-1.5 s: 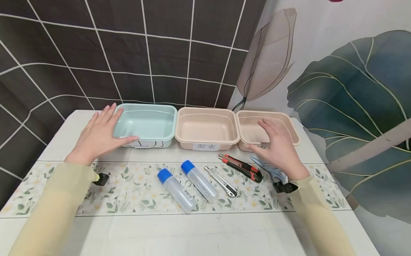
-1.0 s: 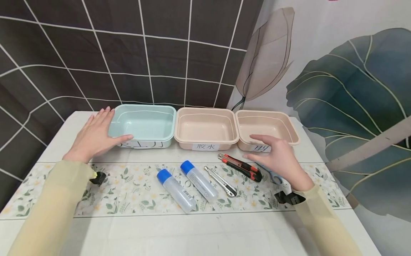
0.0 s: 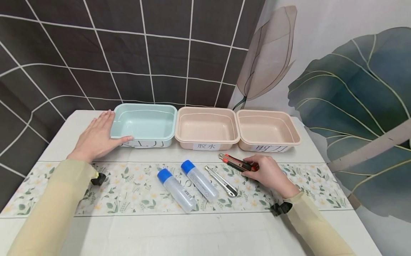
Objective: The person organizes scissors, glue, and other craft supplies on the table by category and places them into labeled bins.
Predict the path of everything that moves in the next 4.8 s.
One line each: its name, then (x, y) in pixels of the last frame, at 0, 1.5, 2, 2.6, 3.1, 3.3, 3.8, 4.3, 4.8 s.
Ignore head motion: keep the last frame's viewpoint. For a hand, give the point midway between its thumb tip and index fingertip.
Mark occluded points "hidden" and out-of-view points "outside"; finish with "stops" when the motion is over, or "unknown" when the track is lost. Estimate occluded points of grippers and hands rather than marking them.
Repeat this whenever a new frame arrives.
red and black utility knife: (240, 164) (216, 147) (180, 120) (143, 115) (145, 129) stops
right hand: (245, 168) (223, 150) (188, 123) (150, 118) (145, 115) (147, 108) (161, 106) (185, 118) (210, 136)

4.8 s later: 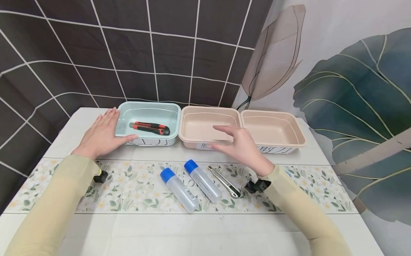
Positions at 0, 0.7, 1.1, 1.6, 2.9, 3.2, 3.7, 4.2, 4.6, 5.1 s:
silver utility knife: (225, 182) (225, 182) (225, 182) (224, 180) (225, 177) (225, 177) (224, 170) (221, 162) (214, 155) (202, 153)
right hand: (214, 136) (227, 157) (230, 171) (230, 182) (231, 182) (231, 180) (230, 173) (229, 164) (222, 158) (209, 154)

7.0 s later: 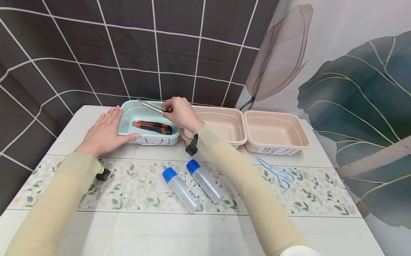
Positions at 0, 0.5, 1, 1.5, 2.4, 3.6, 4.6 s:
silver utility knife: (154, 107) (153, 108) (159, 120) stops
right hand: (163, 110) (161, 110) (160, 105) (162, 101) (179, 114) (203, 149) (208, 180)

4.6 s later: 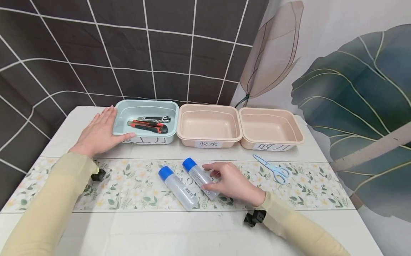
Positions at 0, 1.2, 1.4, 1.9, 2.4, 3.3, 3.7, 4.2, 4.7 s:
clear glue bottle with blue cap: (201, 178) (200, 178) (199, 178) (202, 172) (209, 158) (220, 127) (218, 118) (210, 122) (207, 127)
right hand: (204, 178) (202, 179) (203, 178) (205, 173) (214, 159) (226, 128) (221, 117) (213, 121) (209, 126)

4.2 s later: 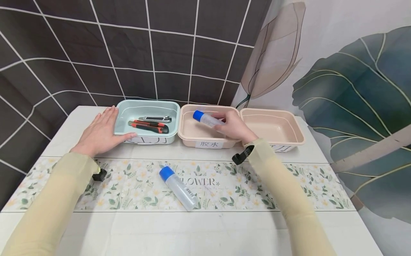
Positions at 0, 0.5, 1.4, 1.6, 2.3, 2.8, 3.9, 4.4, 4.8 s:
right hand: (214, 121) (211, 126) (210, 116) (212, 115) (212, 119) (209, 127) (191, 158) (186, 172) (182, 181)

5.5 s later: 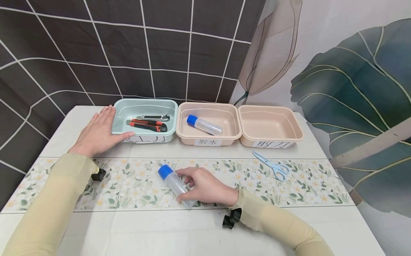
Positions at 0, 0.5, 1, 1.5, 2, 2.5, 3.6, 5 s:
clear glue bottle with blue cap: (177, 186) (177, 185) (184, 182) (200, 173) (201, 171) (201, 168) (214, 121) (210, 118)
right hand: (178, 187) (180, 185) (188, 184) (203, 176) (200, 172) (200, 169) (216, 121) (211, 116)

